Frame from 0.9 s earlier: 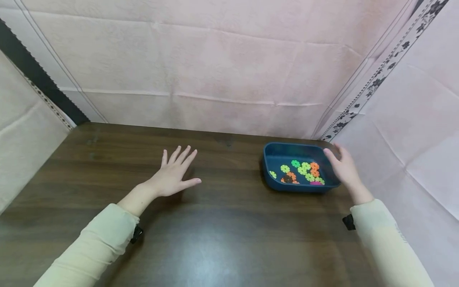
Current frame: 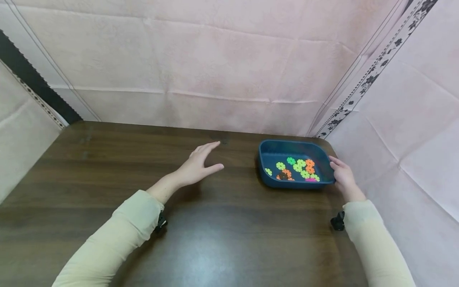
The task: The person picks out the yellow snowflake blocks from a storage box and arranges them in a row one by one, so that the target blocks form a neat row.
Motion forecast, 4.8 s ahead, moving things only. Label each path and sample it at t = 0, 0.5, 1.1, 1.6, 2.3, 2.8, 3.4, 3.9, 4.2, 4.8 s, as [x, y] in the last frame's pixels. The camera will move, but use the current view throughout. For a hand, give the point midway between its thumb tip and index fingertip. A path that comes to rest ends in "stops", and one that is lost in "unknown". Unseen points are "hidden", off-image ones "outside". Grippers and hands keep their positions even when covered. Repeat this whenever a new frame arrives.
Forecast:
dark blue plastic storage box: [297, 164] [285, 165] stops
yellow snowflake block: [280, 166] [280, 166] [280, 166] [280, 166] [272, 162] [274, 158] [267, 147] [249, 141] [237, 144] [220, 161]
left hand: [220, 153] [247, 145] [269, 152] [275, 155] [270, 167] [274, 161] [268, 146] [248, 138] [236, 141] [218, 159]
right hand: [328, 158] [317, 159] stops

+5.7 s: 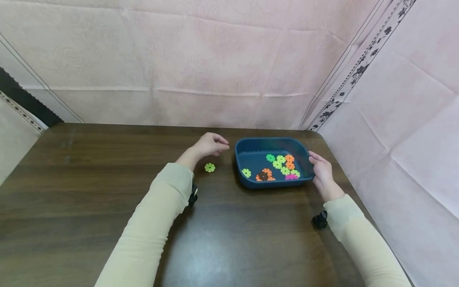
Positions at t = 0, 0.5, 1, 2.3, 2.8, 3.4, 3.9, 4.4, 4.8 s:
yellow snowflake block: [247, 172] [247, 172] [247, 172] [252, 174] [259, 164] [234, 151] [201, 156] [188, 167] [193, 168]
left hand: [227, 146] [257, 153] [255, 168] [253, 171] [259, 163] [232, 149] [200, 154] [186, 164] [190, 165]

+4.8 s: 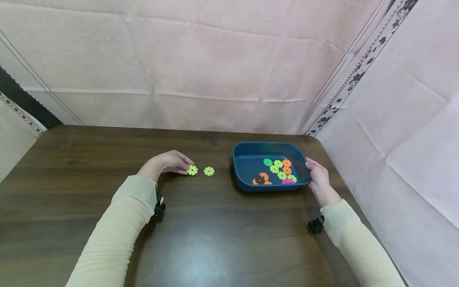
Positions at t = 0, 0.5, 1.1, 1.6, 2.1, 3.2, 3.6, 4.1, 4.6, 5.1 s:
yellow snowflake block: [274, 169] [274, 169] [274, 169] [274, 169] [274, 169] [274, 169] [273, 166] [277, 158] [262, 148] [231, 146]
left hand: [190, 167] [192, 169] [226, 147] [270, 150] [276, 160] [273, 169] [271, 164] [276, 156] [260, 146] [228, 144]

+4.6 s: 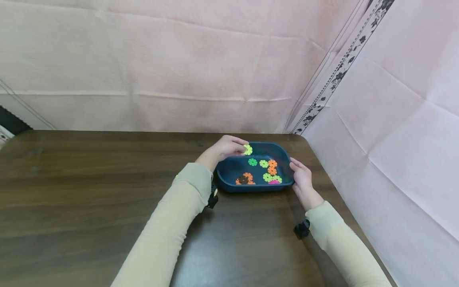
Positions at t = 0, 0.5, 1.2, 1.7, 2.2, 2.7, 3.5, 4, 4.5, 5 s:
yellow snowflake block: [247, 149] [216, 147] [174, 168] [164, 178] stops
left hand: [246, 147] [213, 146] [173, 165] [164, 174] [163, 177] [174, 164] [248, 148] [265, 162] [268, 174] [268, 179]

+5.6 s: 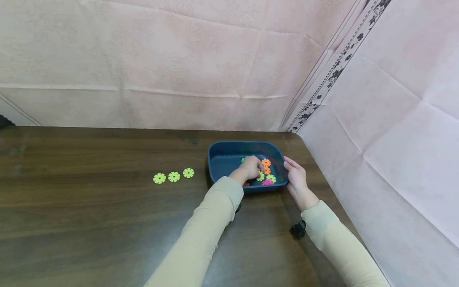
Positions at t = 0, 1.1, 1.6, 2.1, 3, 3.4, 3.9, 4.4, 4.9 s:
yellow snowflake block: [260, 176] [238, 147] [203, 149] [165, 159] [141, 178] [142, 179] stops
left hand: [261, 174] [236, 143] [198, 144] [161, 155] [139, 174] [139, 175] [139, 174] [187, 142] [252, 142]

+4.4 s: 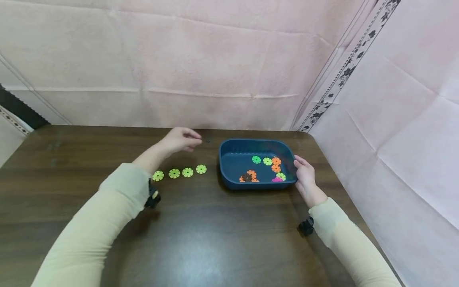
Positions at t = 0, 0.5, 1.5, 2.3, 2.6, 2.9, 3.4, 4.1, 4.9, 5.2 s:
yellow snowflake block: [268, 161] [268, 161] [270, 163] [268, 165] [268, 162] [267, 156] [254, 148] [228, 137] [186, 141] [166, 149]
left hand: [199, 140] [262, 140] [270, 159] [266, 162] [267, 159] [265, 153] [252, 145] [225, 134] [181, 138] [162, 145]

